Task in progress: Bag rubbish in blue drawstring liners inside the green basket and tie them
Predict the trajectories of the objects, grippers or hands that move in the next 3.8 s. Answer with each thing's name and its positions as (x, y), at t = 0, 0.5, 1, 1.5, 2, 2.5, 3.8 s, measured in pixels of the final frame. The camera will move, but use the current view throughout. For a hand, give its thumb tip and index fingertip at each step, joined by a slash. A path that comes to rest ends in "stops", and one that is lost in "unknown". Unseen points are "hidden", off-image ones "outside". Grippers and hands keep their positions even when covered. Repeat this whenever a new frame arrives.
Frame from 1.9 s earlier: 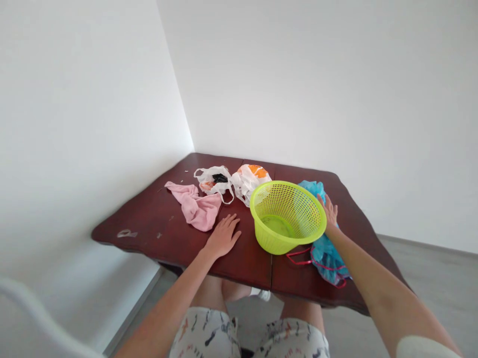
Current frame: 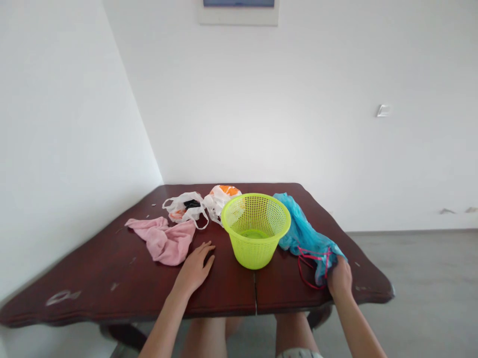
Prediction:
blue drawstring liner: (310, 237) (313, 236) (327, 238) (329, 240) (323, 228) (325, 235) (325, 235)
blue drawstring liner: hidden (295, 238) (295, 238) (295, 238) (295, 238) (287, 238) (262, 328)
left hand: (211, 255)/(214, 248) (211, 255)/(215, 248) (212, 256)/(215, 248) (212, 255)/(215, 248) (212, 255)/(215, 248) (212, 256)/(215, 248) (234, 321)/(230, 351)

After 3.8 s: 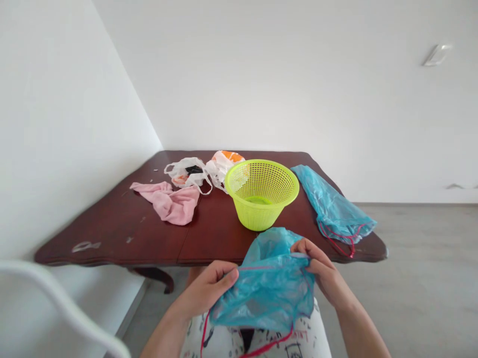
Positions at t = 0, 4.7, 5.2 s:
blue drawstring liner: (267, 283) (264, 184) (264, 182)
left hand: (239, 273)/(236, 293) (252, 177)/(251, 179) (251, 178)/(261, 158)

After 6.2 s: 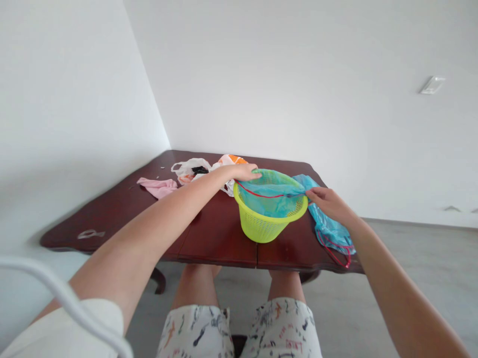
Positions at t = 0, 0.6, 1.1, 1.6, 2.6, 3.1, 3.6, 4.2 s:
green plastic basket: (267, 211) (267, 211) (275, 207) (268, 204) (263, 200) stops
left hand: (261, 176)/(259, 174) (246, 207)/(251, 185) (275, 222)/(270, 207) (251, 204)/(240, 200) (243, 168)/(241, 173) (239, 185)/(240, 186) (220, 181)/(230, 178) (263, 212)/(252, 205)
right hand: (303, 193)/(305, 202) (303, 227)/(303, 228) (295, 233)/(296, 232) (282, 229)/(278, 230) (294, 220)/(291, 222) (292, 220)/(290, 223) (289, 222)/(288, 220) (288, 224)/(284, 224)

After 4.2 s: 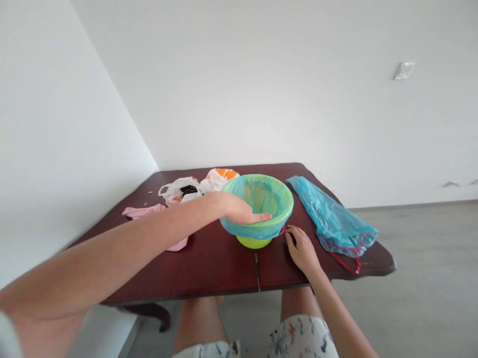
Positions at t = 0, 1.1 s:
left hand: (257, 228)/(243, 222) (230, 193)/(232, 192)

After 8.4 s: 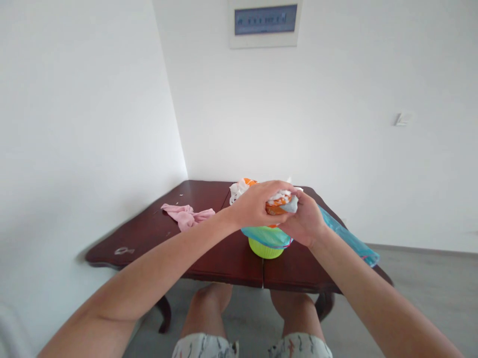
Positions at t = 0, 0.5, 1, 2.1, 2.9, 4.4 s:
blue drawstring liner: (267, 237) (267, 237) (267, 237) (269, 213) (266, 221) (259, 230)
white plastic bag with black and orange print: (282, 203) (266, 202) (259, 217) (264, 225) stops
right hand: (282, 188)/(270, 190) (260, 208)/(263, 182) (263, 207)/(264, 200) (293, 243)/(290, 240) (308, 232)/(308, 232) (302, 244)/(307, 246)

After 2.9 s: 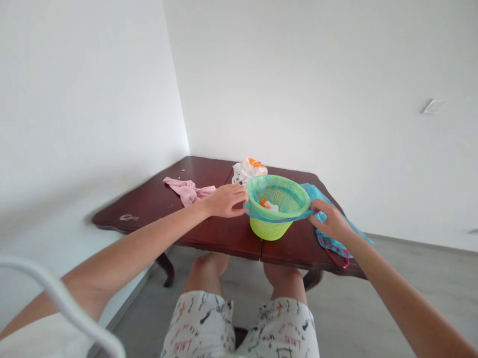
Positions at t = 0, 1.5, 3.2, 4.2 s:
blue drawstring liner: (277, 199) (272, 206) (278, 189) (292, 187)
left hand: (248, 209)/(244, 205) (257, 208)/(257, 210) (249, 180)/(249, 178) (270, 194)/(270, 185)
right hand: (311, 216)/(311, 216) (307, 225)/(310, 228) unknown

